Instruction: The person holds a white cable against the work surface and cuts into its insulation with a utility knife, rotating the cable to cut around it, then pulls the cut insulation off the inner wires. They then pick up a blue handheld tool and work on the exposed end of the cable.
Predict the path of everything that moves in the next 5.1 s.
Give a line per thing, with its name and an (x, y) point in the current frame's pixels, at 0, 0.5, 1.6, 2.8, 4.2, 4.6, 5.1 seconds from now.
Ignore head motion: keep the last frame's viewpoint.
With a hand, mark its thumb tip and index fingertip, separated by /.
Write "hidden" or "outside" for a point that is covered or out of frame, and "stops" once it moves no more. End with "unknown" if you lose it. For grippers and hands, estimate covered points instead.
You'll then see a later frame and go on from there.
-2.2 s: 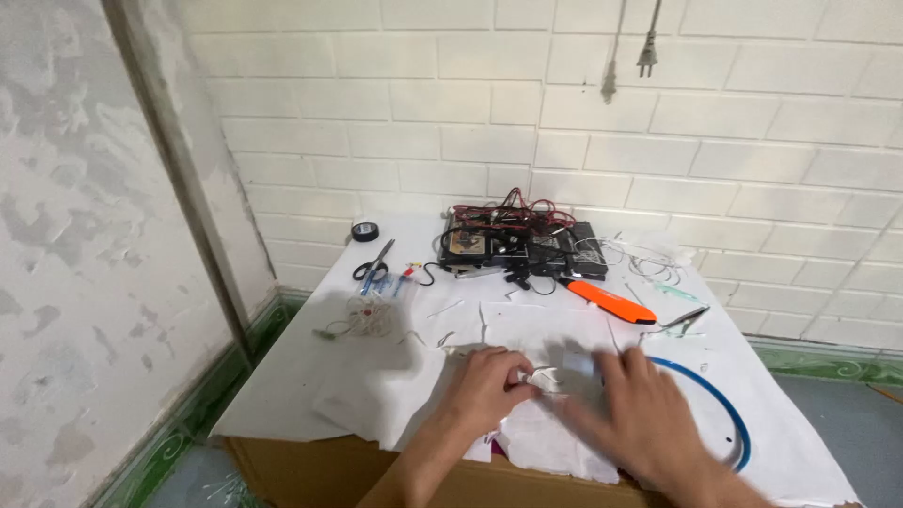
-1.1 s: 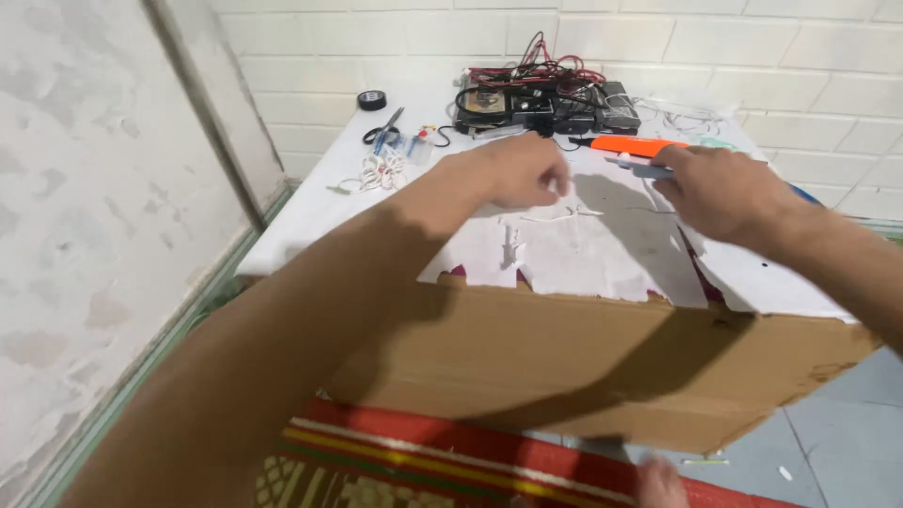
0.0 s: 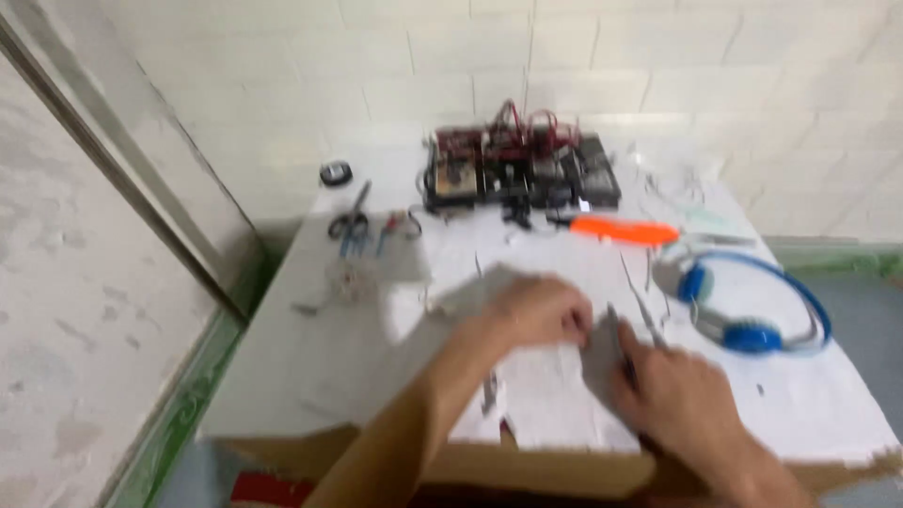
white cable with inline control: (581, 330) (579, 309) (569, 298) (559, 287) (580, 305) stops
light blue utility knife: (619, 341) (608, 305) (603, 316) (662, 310) (639, 322) (651, 320) (641, 314)
left hand: (573, 343)/(578, 332) (575, 310)/(558, 300) (555, 309)/(561, 306) (544, 282)/(534, 289) (542, 311)/(571, 300) stops
right hand: (621, 371)/(629, 327) (609, 349)/(620, 308) (605, 332)/(606, 310) (668, 332)/(665, 305) (641, 343)/(648, 325) (655, 340)/(666, 335) (640, 336)/(647, 327)

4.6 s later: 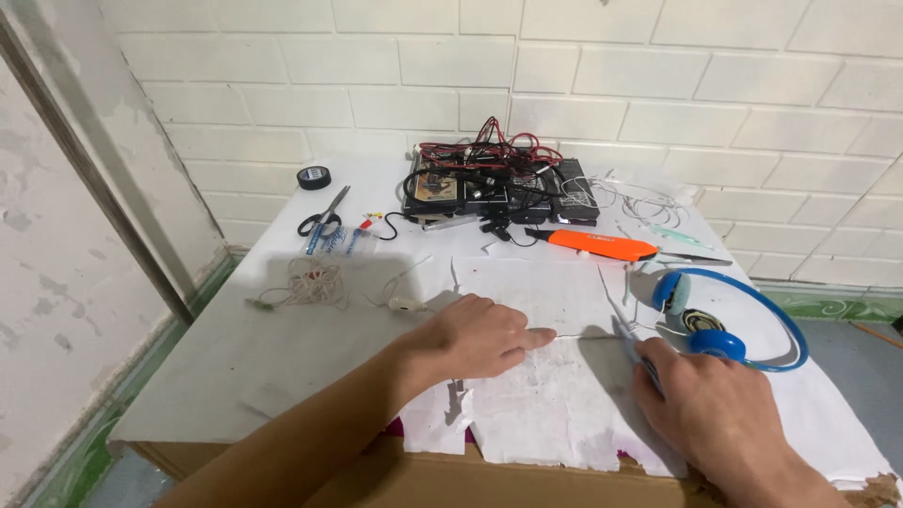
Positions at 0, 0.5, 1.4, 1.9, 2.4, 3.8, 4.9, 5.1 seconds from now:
white cable with inline control: (560, 336) (563, 338) (558, 335) (548, 340) (559, 340) (529, 326) (535, 330) (536, 332)
light blue utility knife: (635, 354) (625, 347) (583, 346) (573, 348) (585, 347) (613, 349) (601, 336) (583, 347)
left hand: (518, 342)/(549, 332) (522, 340)/(554, 334) (516, 341)/(547, 340) (513, 342)/(537, 350) (514, 344)/(543, 342) (512, 331)/(521, 320) (524, 330)/(532, 330) (522, 331)/(534, 333)
right hand: (640, 375)/(652, 370) (625, 371)/(631, 361) (591, 370)/(603, 363) (589, 373)/(597, 376) (596, 378)/(605, 379) (617, 376)/(626, 365) (601, 351)/(607, 339) (579, 365)/(589, 356)

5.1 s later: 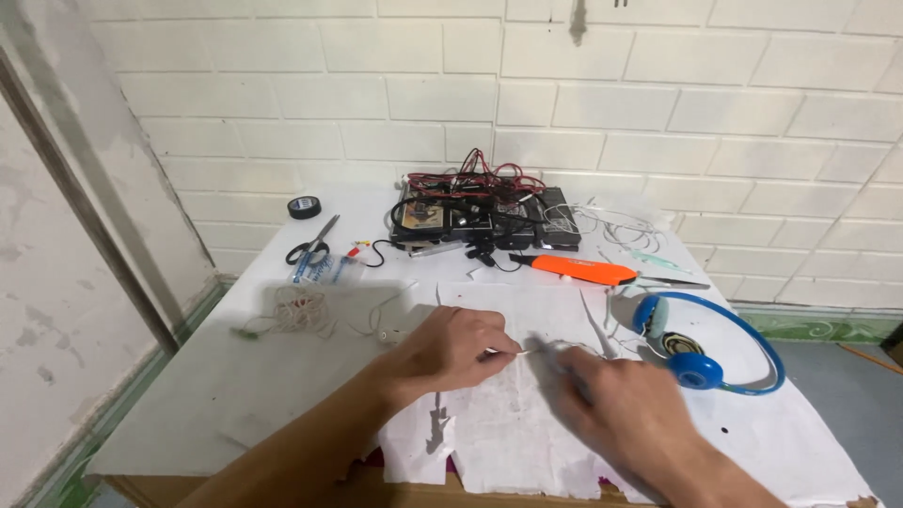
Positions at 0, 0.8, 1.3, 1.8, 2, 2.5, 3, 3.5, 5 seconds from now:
white cable with inline control: (516, 354) (514, 351) (513, 347) (525, 350) (542, 354) stops
light blue utility knife: (563, 368) (554, 364) (552, 366) (566, 363) (569, 362) (579, 367) (594, 370) (571, 369) (644, 289)
left hand: (502, 353)/(515, 355) (506, 353)/(516, 351) (505, 349)/(508, 347) (513, 355)/(527, 347) (527, 371)/(535, 356) (529, 387)/(532, 362) stops
right hand: (559, 386)/(570, 378) (553, 379)/(560, 361) (551, 387)/(555, 369) (565, 381)/(570, 365) (572, 379)/(576, 366) (585, 383)/(568, 354) (589, 380)/(576, 353) (589, 394)/(569, 363) (655, 318)/(664, 265)

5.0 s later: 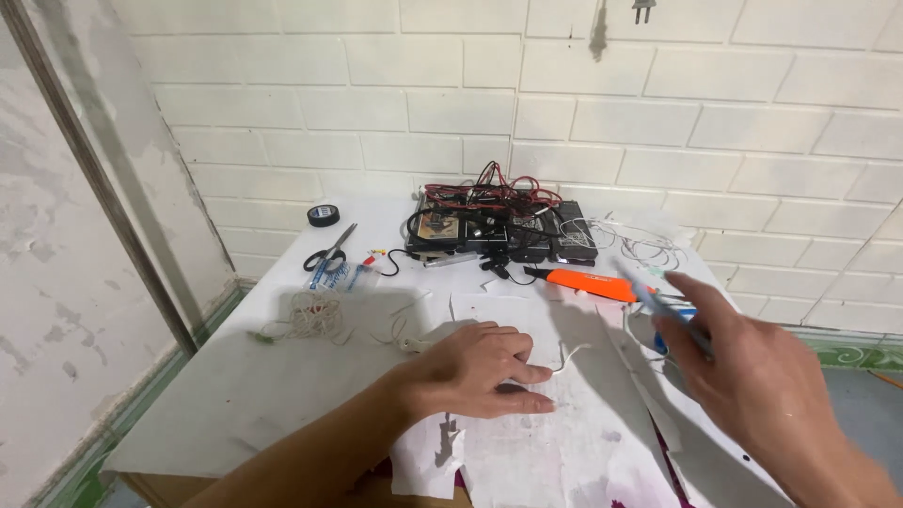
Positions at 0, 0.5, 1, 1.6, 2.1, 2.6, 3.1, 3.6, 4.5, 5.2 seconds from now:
white cable with inline control: (556, 371) (511, 370) (522, 372) (524, 369) (528, 373) (529, 373) (531, 376) (525, 372) (547, 376) (541, 373)
light blue utility knife: (659, 306) (572, 394) (573, 393) (559, 390) (567, 389) (571, 383) (574, 389) (553, 382) (594, 384) (580, 389)
left hand: (545, 406)/(543, 380) (487, 369)/(509, 366) (511, 374)/(518, 371) (514, 374)/(517, 374) (520, 377)/(487, 359) (521, 376)/(482, 353) (521, 379)/(489, 354) (516, 374)/(495, 354) (535, 384)/(488, 342) (525, 376)/(520, 361)
right hand: (669, 336)/(679, 282) (585, 416)/(593, 403) (583, 421)/(588, 406) (558, 409)/(574, 412) (567, 409)/(579, 413) (572, 406)/(585, 400) (581, 417)/(588, 409) (562, 413)/(578, 408) (592, 406)/(604, 407) (580, 410)/(592, 411)

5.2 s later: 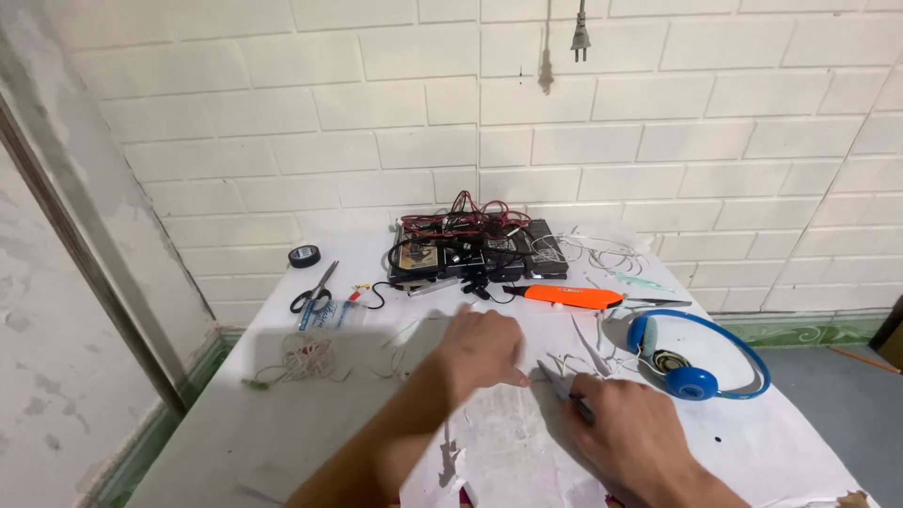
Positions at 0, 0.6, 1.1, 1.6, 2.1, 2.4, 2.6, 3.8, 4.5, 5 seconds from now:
light blue utility knife: (567, 391) (570, 392) (573, 395) (586, 391) (590, 388) (579, 392) (589, 388) (604, 376) (595, 371) (585, 377)
left hand: (516, 385)/(510, 371) (512, 379)/(513, 371) (510, 388)/(509, 389) (507, 379)/(505, 386) (507, 377)/(505, 386) (518, 383)/(519, 383) (499, 377)/(497, 384) (509, 372)/(506, 387) stops
right hand: (569, 411)/(580, 410) (572, 416)/(582, 416) (578, 420)/(584, 417) (589, 407)/(589, 396) (595, 407)/(591, 391) (585, 411)/(588, 404) (597, 410)/(604, 401) (598, 404)/(603, 394) (602, 395)/(612, 391) (589, 403)/(591, 394)

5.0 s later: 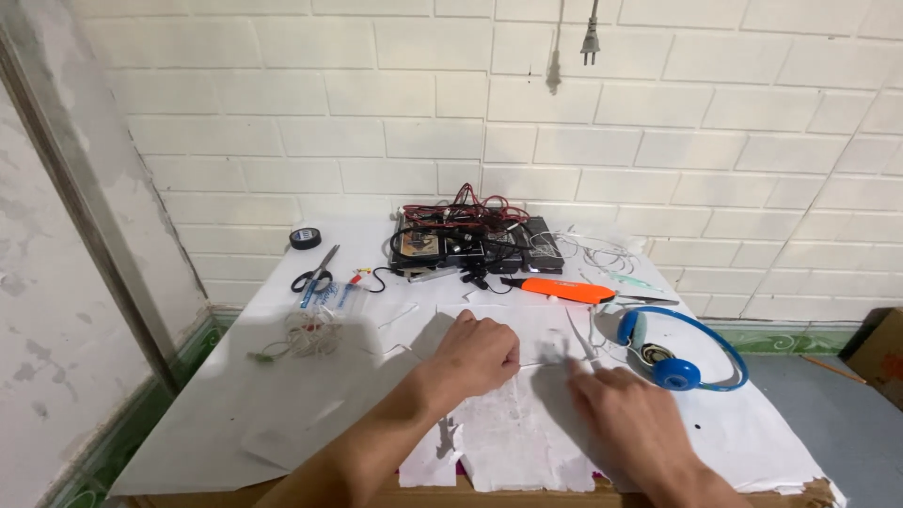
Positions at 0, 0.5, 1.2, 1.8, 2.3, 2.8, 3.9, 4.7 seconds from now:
white cable with inline control: (525, 365) (522, 368) (516, 366) (519, 365) (506, 363) (511, 369) (513, 370) (497, 365)
light blue utility knife: (573, 367) (571, 362) (548, 372) (575, 371) (575, 370) (572, 374) (571, 373) (540, 370)
left hand: (501, 362)/(498, 377) (504, 367)/(506, 372) (504, 374)/(502, 365) (504, 374)/(504, 368) (489, 377)/(485, 367) (497, 388)/(494, 372) (498, 390)/(496, 375) (477, 376)/(480, 368)
right hand: (576, 392)/(578, 384) (575, 388)/(573, 360) (560, 398)/(564, 379) (580, 389)/(591, 391) (585, 398)/(589, 384) (581, 395)/(592, 393) (574, 395)/(574, 382) (569, 392)/(558, 361)

